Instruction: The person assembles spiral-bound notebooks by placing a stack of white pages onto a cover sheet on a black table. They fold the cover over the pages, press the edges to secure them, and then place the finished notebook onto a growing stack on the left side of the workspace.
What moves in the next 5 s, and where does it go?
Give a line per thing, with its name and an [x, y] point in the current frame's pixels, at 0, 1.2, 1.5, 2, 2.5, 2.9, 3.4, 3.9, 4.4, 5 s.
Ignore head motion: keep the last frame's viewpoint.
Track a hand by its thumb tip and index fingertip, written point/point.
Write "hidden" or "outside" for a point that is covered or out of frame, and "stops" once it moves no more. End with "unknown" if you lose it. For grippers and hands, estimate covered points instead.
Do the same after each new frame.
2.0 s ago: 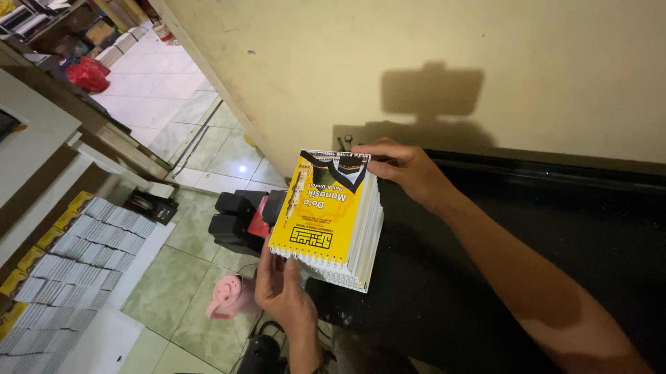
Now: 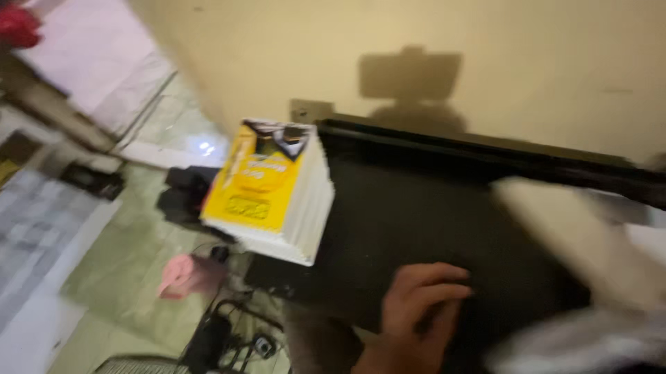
spiral notebook with yellow cover: hidden [460, 296] [482, 271] [476, 263] [478, 258] [489, 199] stops
left hand: [451, 297]/[464, 291] [447, 304]/[441, 274] [445, 297]/[438, 264] [454, 295]/[431, 254] [457, 297]/[445, 244] [473, 234]/[459, 187] [482, 237]/[458, 182] [481, 234]/[463, 189] stops

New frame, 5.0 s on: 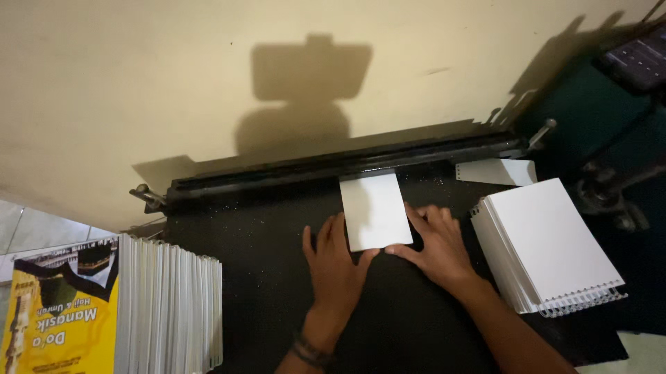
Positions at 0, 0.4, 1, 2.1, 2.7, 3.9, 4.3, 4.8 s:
spiral notebook with yellow cover: [375, 211] [376, 209] [394, 262] [367, 230] [367, 236] [370, 251] [373, 242] [344, 302]
left hand: [375, 249]/[344, 215] [371, 242]/[338, 214] [364, 266]/[356, 242] [376, 270]/[366, 243] [357, 266]/[350, 238] [344, 261]/[332, 244] [342, 259]/[336, 241] [314, 317]/[306, 277]
right hand: [389, 250]/[402, 205] [394, 244]/[404, 210] [414, 262]/[422, 224] [395, 275]/[392, 215] [400, 255]/[442, 199] [407, 250]/[411, 233] [410, 241]/[410, 221] [422, 251]/[419, 213]

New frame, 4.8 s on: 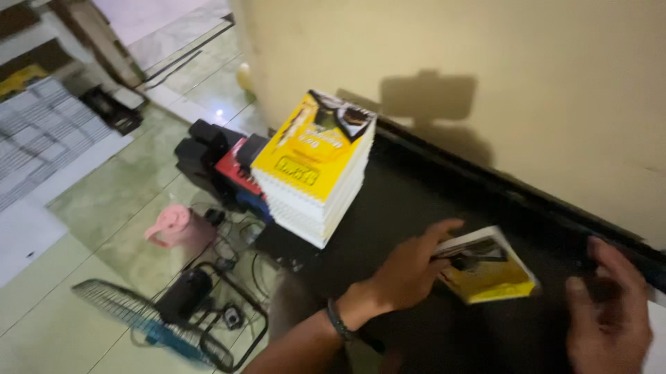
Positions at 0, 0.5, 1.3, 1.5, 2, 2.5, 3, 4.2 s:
spiral notebook with yellow cover: [485, 266] [355, 275] [316, 133] [300, 137] [308, 142] [310, 142] [305, 146] hidden
left hand: [446, 262]/[460, 232] [333, 240]/[336, 217] [253, 182]/[243, 158] [257, 181]/[247, 157] [262, 181]/[252, 161] [261, 184]/[248, 164] [259, 186]/[243, 165] [418, 333]/[428, 324]
right hand: [566, 283]/[594, 251] [420, 232]/[399, 215] [349, 95]/[344, 94] [347, 100]/[349, 98] [347, 106]/[345, 101] [344, 108]/[343, 105] [341, 107]/[339, 106] outside

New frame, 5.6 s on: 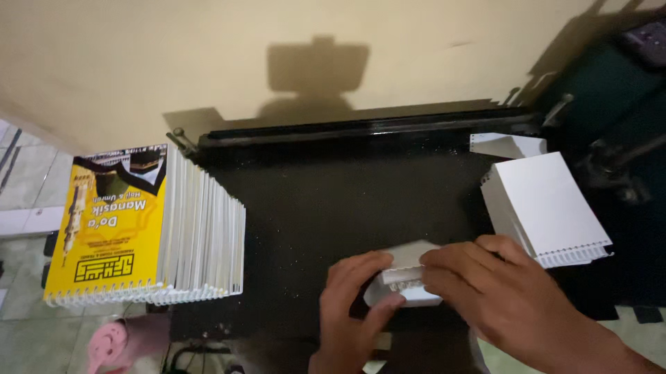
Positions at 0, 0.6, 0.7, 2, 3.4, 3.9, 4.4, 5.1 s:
spiral notebook with yellow cover: [408, 278] [395, 291] [399, 289] [408, 302] [399, 231] [396, 211] [394, 172] [394, 170]
left hand: [400, 296]/[385, 260] [378, 299]/[372, 285] [380, 301]/[372, 286] [395, 318]/[403, 294] [393, 280]/[359, 239] [385, 251]/[365, 209] [385, 210]/[359, 170] [392, 207]/[361, 163]
right hand: [441, 294]/[421, 277] [416, 307]/[400, 270] [426, 305]/[410, 270] [435, 309]/[428, 283] [420, 281]/[455, 230] [409, 257]/[423, 211] [403, 214]/[420, 175] [404, 210]/[419, 171]

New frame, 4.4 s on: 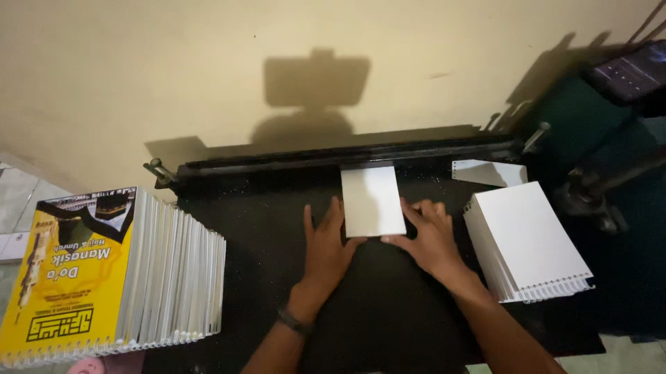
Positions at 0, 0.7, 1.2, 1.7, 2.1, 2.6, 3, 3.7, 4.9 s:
spiral notebook with yellow cover: [373, 201] [373, 198] [374, 198] [373, 199] [374, 199] [377, 206] [380, 218] [379, 237] [373, 214]
left hand: [365, 238]/[338, 198] [372, 235]/[340, 191] [369, 235]/[342, 194] [368, 234]/[343, 194] [369, 235]/[341, 195] [364, 230]/[333, 197] [349, 228]/[338, 200] [356, 246]/[353, 233] [374, 251]/[371, 221]
right hand: [383, 241]/[400, 201] [384, 237]/[399, 197] [385, 236]/[400, 198] [385, 236]/[399, 197] [386, 237]/[399, 198] [393, 227]/[402, 205] [406, 224]/[414, 202] [409, 245]/[405, 230] [374, 255]/[399, 188]

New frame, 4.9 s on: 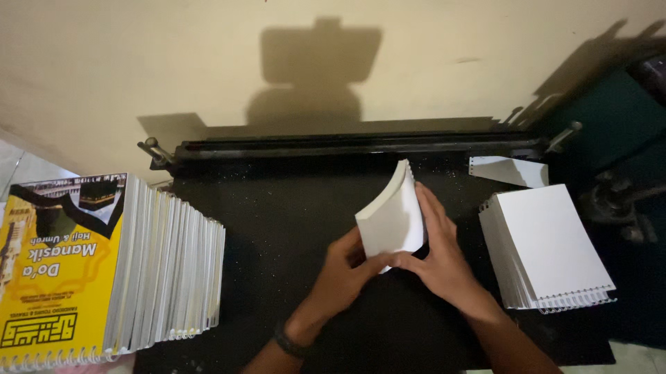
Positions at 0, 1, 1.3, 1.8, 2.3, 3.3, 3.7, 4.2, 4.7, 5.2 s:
spiral notebook with yellow cover: [392, 216] [365, 213] [379, 219] [379, 227] [386, 225] [294, 372] [77, 231] [90, 244] [42, 278] [48, 268]
left hand: [391, 257]/[387, 222] [335, 235]/[336, 210] [365, 236]/[343, 207] [362, 235]/[328, 192] [348, 244]/[341, 220] outside outside outside outside outside
right hand: [388, 257]/[419, 187] [425, 230]/[429, 204] [418, 235]/[414, 219] [422, 229]/[419, 214] [417, 230]/[419, 207] [343, 317]/[305, 288] [53, 167]/[50, 135] [83, 191]/[104, 167] [96, 188]/[114, 169] [106, 185]/[108, 175]

